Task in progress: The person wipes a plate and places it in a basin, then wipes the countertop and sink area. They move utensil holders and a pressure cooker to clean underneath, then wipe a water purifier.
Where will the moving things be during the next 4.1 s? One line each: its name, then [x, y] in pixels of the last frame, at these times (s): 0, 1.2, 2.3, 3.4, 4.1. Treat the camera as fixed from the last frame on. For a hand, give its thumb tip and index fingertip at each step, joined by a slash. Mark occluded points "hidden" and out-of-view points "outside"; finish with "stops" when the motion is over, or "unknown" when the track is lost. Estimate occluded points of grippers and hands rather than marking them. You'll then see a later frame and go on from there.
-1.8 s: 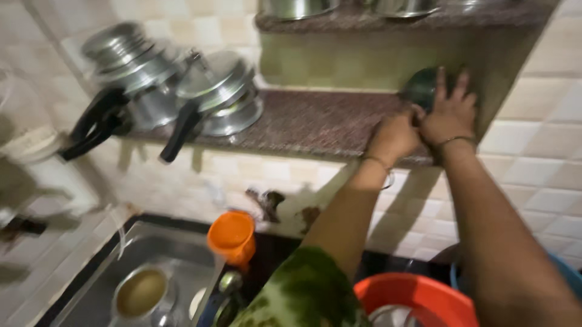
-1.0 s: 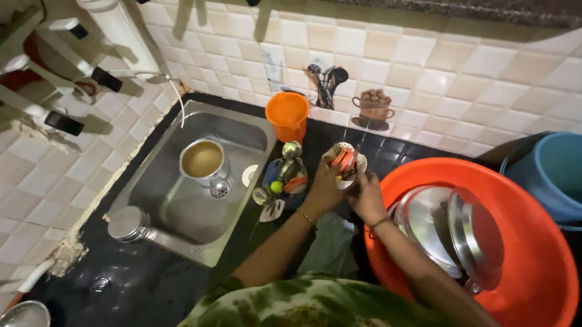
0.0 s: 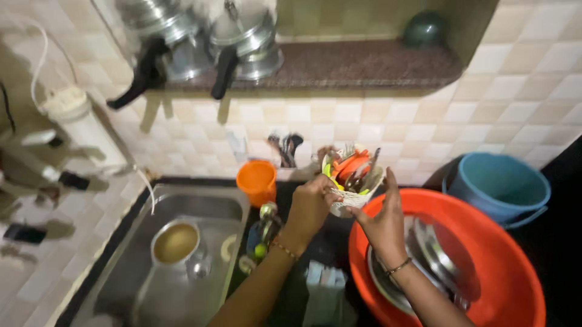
white perforated utensil holder: [351, 182] [446, 4] hidden outside outside
blue perforated utensil holder: [264, 239] hidden [269, 248] [366, 22] [358, 50]
left hand: [338, 195]/[332, 190] [424, 28]/outside [242, 247]/[263, 248] outside/[343, 15] [314, 64]/[315, 72]
right hand: [350, 209]/[388, 170] [418, 54]/[470, 18] [282, 278]/[290, 234] [354, 36]/[386, 4] [374, 78]/[402, 51]

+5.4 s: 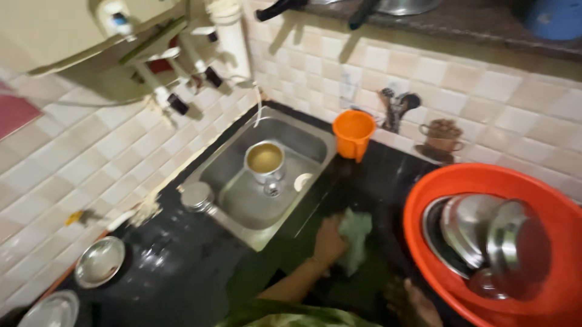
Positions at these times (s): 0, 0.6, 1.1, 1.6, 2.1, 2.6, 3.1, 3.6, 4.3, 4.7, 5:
light green cloth: [355, 238] [216, 247] [180, 205] [48, 152] outside outside outside outside outside outside outside
left hand: [344, 237]/[345, 216] [171, 234]/[204, 218] [111, 252]/[80, 224] outside/[75, 123] outside outside outside outside outside outside outside
right hand: [414, 268]/[401, 263] [239, 222]/[242, 222] [175, 185]/[193, 168] [65, 189]/[88, 123] outside outside outside unknown

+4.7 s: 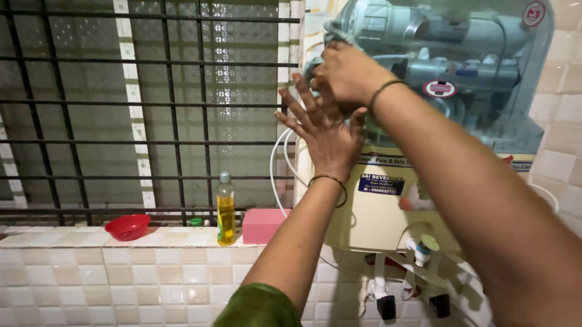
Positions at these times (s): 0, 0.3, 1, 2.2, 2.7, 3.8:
light green cloth: [327, 45] [315, 51] [550, 103] [502, 193] [520, 218] [550, 89]
left hand: [368, 106]/[327, 70] [325, 97]/[289, 74] [395, 114]/[388, 74] [390, 114]/[389, 77] [390, 114]/[386, 80] [398, 115]/[381, 74]
right hand: [325, 96]/[326, 86] [308, 95]/[304, 85] [502, 119]/[522, 103] [468, 215]/[481, 194] [468, 236]/[487, 216] [517, 103]/[536, 85]

